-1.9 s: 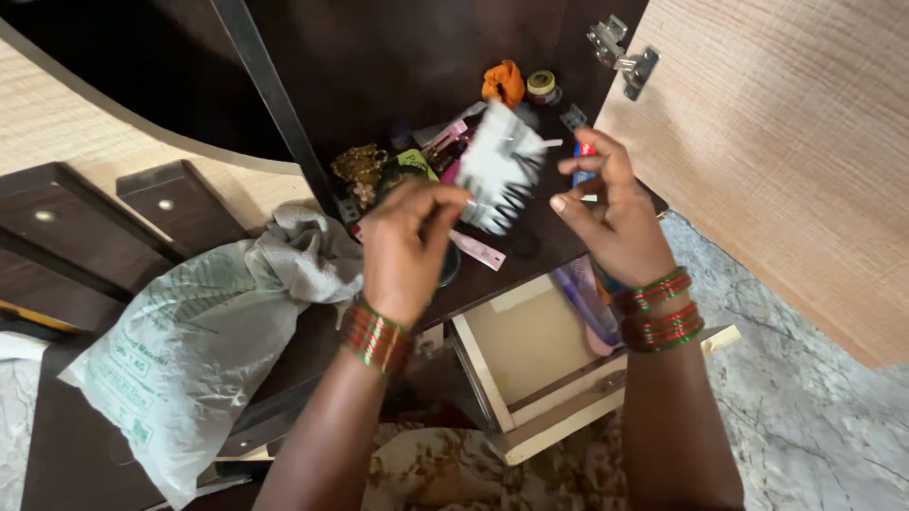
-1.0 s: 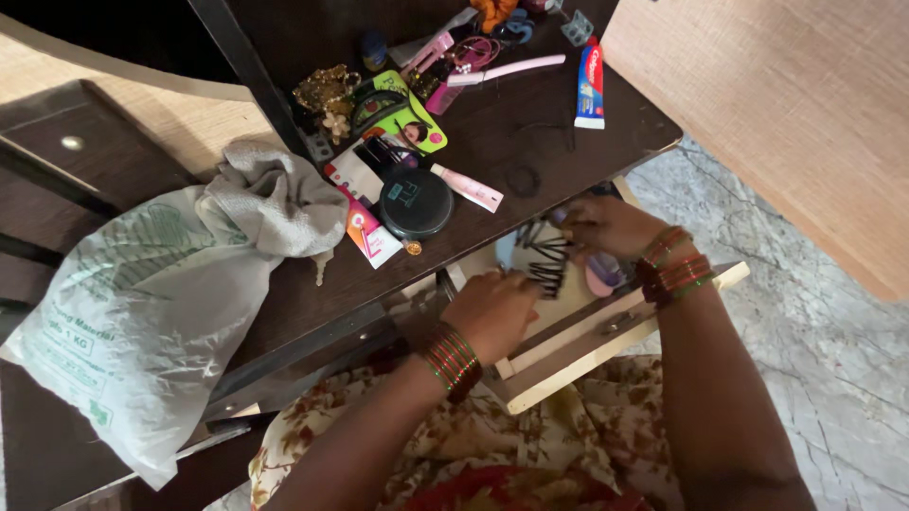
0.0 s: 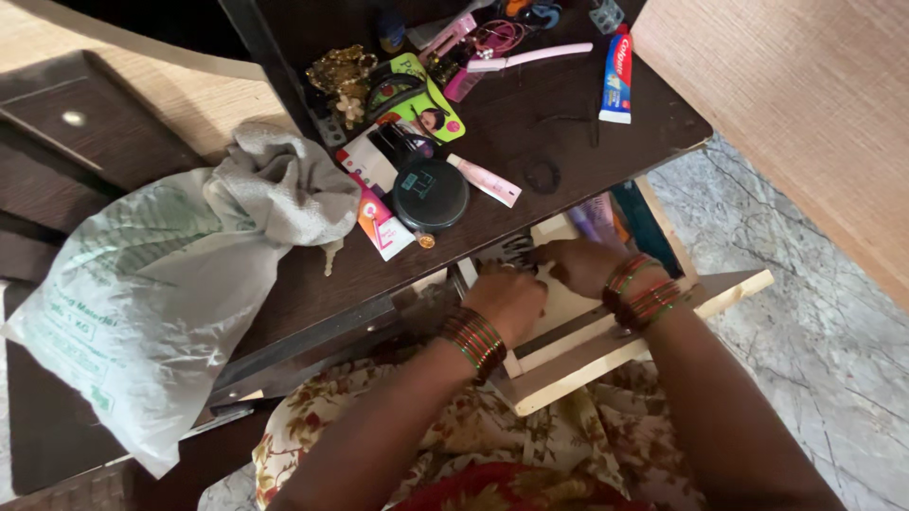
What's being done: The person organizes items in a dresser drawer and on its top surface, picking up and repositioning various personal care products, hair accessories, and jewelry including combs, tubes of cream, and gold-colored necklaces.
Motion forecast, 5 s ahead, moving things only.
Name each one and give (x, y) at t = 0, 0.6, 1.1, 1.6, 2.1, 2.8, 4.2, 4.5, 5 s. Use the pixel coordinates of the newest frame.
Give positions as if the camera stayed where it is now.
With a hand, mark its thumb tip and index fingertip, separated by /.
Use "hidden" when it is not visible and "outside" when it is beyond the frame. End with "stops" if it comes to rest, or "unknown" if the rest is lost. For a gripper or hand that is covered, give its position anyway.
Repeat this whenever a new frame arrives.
white card of black snap clips: (511, 253) (503, 255) (493, 259) stops
round black powder compact: (430, 194) (430, 194) (426, 202) (433, 139) (486, 189) (590, 276) (602, 320) (602, 319) (596, 312)
left hand: (533, 308)/(532, 305) (555, 280)/(558, 268) (366, 149)/(365, 99) (411, 163)/(372, 89) (466, 180)/(474, 135) (581, 327)/(584, 230) (590, 357)/(600, 270) (595, 359)/(602, 270) (589, 337)/(597, 267)
right hand: (551, 268)/(532, 256) (567, 269)/(564, 253) (457, 218)/(407, 169) (442, 200)/(397, 83) (511, 186)/(486, 116) (620, 258)/(597, 230) (594, 359)/(596, 269) stops

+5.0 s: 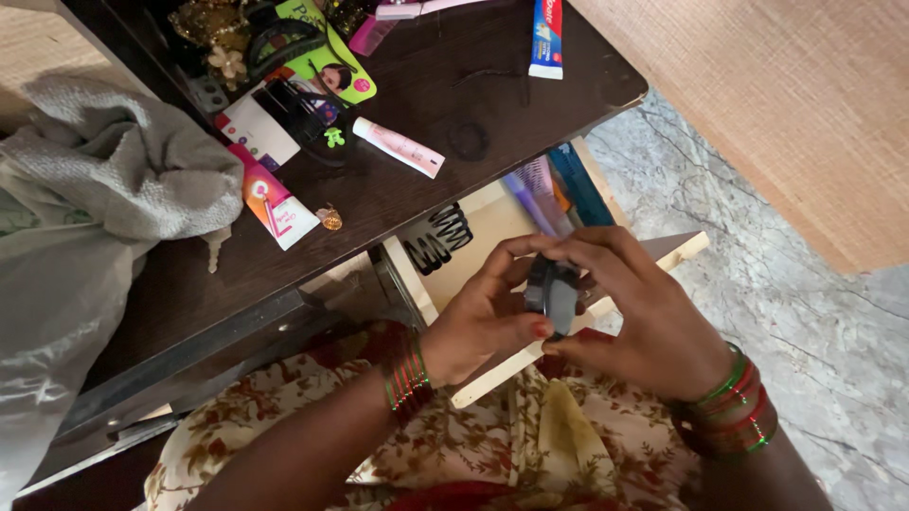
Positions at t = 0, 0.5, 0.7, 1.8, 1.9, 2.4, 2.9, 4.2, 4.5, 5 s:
round black powder compact: (552, 295) (537, 271) (539, 280) (561, 325) (563, 303) (559, 329) (519, 315) (121, 328) (128, 301) (128, 301)
left hand: (547, 324)/(551, 245) (525, 311)/(527, 216) (518, 330)/(527, 210) (530, 339)/(583, 259) (542, 325)/(577, 246) (566, 298)/(595, 257) (506, 229)/(530, 243) outside/(656, 480) (594, 411)/(602, 363) (50, 69)/(57, 27)
right hand: (550, 348)/(548, 247) (562, 329)/(597, 270) (565, 340)/(617, 351) (601, 306)/(677, 240) (582, 365)/(629, 254) (570, 294)/(543, 249) (547, 329)/(528, 296) (245, 336)/(176, 282) (372, 250)/(339, 216) (382, 165)/(372, 138)

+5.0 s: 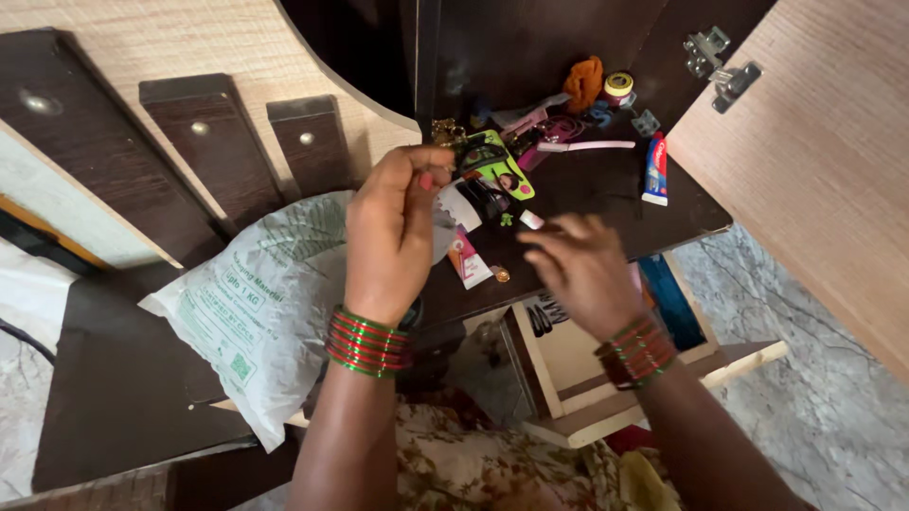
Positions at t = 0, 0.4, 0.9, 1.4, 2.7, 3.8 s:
white card of black hair pins: (472, 202) (472, 202) (461, 184) (475, 191) (507, 199) (639, 335)
left hand: (422, 180)/(437, 163) (423, 166)/(432, 153) (487, 221)/(497, 178) (492, 263)/(485, 211) (497, 209)/(480, 185) (616, 337)/(609, 310)
right hand: (533, 250)/(528, 231) (445, 271)/(461, 238) (530, 199)/(536, 185) (513, 190)/(512, 179) (546, 184)/(540, 175) (639, 333)/(625, 301)

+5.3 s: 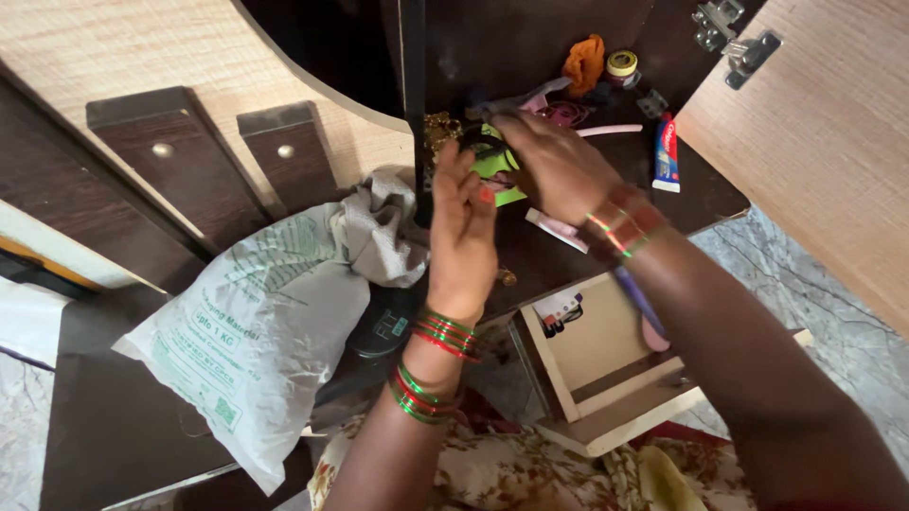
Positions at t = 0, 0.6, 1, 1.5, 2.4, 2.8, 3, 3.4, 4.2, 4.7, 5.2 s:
large black claw clip: (486, 148) (499, 175) (492, 176) (545, 181) (639, 339) (595, 371) (587, 375) stops
small clear plastic pouch: (520, 99) (520, 99) (520, 99) (520, 99) hidden hidden hidden hidden hidden hidden (560, 39)
small blue claw clip: (598, 99) (598, 99) (598, 99) (598, 99) (598, 99) (598, 99) (598, 99) (598, 99) (598, 99) (598, 99) (614, 87)
left hand: (492, 197)/(462, 143) (480, 202)/(458, 153) (478, 196)/(458, 157) (488, 199)/(480, 163) (631, 332)/(624, 308) (602, 349)/(603, 333) (610, 352)/(612, 337) (636, 349)/(638, 322) (556, 131)/(557, 111) (519, 89)/(516, 94) (541, 44)/(530, 42)
right hand: (510, 180)/(492, 116) (520, 170)/(493, 148) (518, 175)/(481, 141) (555, 203)/(551, 158) (661, 353)/(649, 315) (637, 365)/(623, 340) (635, 364)/(625, 343) (637, 357)/(630, 341) (633, 154)/(630, 133) (618, 112)/(609, 78) (616, 97)/(614, 67)

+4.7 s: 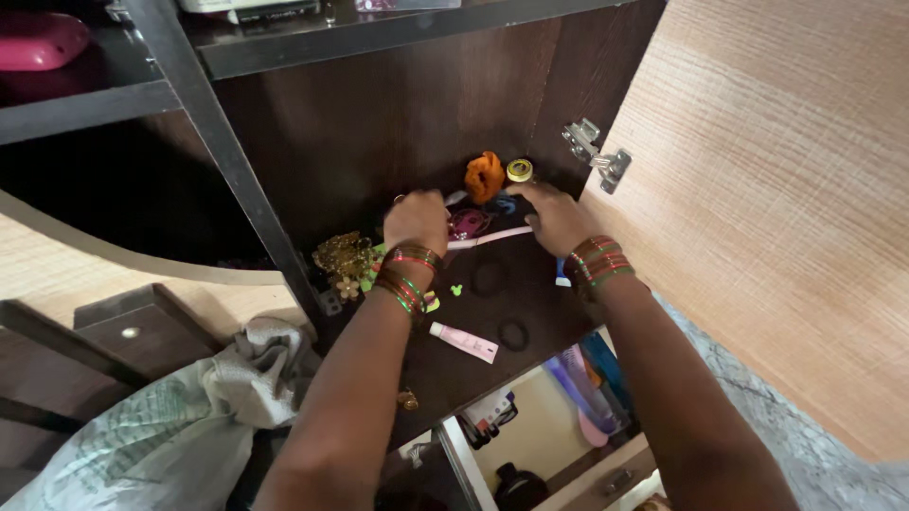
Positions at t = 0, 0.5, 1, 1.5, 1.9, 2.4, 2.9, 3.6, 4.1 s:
small clear plastic pouch: hidden (447, 170) (531, 364) (392, 315) (354, 339) stops
small blue claw clip: (503, 206) (513, 200) (583, 297) (540, 304) (533, 308) (534, 307) (538, 303) (451, 356) (438, 357)
small dark brown hair clip: hidden hidden hidden hidden hidden (426, 225) (495, 290) (464, 391) hidden
left hand: (430, 205)/(430, 209) (435, 173)/(425, 171) (523, 348)/(511, 344) (411, 323)/(393, 302) (422, 257)/(408, 242) (430, 239)/(419, 219) (515, 305)/(509, 266) (457, 356)/(475, 345) (455, 359)/(455, 339)
right hand: (525, 219)/(510, 190) (518, 207)/(510, 182) (591, 301)/(578, 282) (550, 309)/(545, 289) (535, 314)/(532, 292) (536, 311)/(532, 289) (531, 313)/(539, 278) (514, 336)/(511, 304) (502, 237)/(491, 210)

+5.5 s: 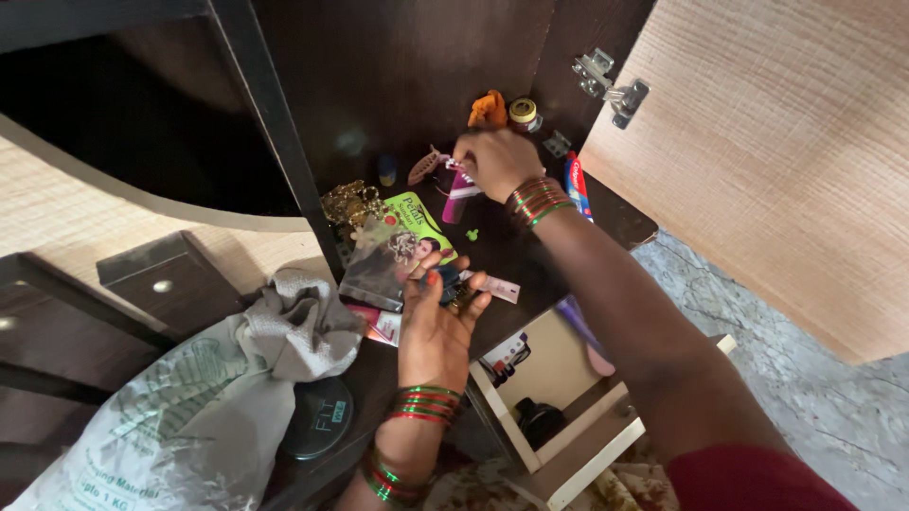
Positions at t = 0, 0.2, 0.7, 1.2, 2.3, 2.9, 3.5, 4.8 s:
small blue claw clip: (446, 280) (448, 283) (444, 279) (445, 279) (444, 278) (447, 277) (446, 280) (522, 321)
dark purple hair clip: hidden hidden (441, 155) hidden hidden hidden hidden (603, 279)
thin pink hoops with beads: (453, 170) (448, 177) (447, 183) (455, 178) (423, 190) stops
orange scrunchie: (487, 111) (487, 111) (487, 111) (487, 111) (487, 111) (487, 111) (491, 122) (480, 156)
left hand: (431, 279)/(435, 256) (431, 278)/(438, 256) (422, 278)/(434, 257) (423, 275)/(438, 254) (429, 278)/(437, 254) (432, 279)/(434, 252) (432, 281)/(439, 258) (502, 316)/(517, 291)
right hand: (463, 165)/(460, 159) (446, 169)/(442, 164) (435, 164)/(438, 144) (458, 162)/(465, 157) (478, 160)/(468, 152) (502, 134)/(492, 128) (512, 114)/(506, 106) (611, 243)/(581, 242)

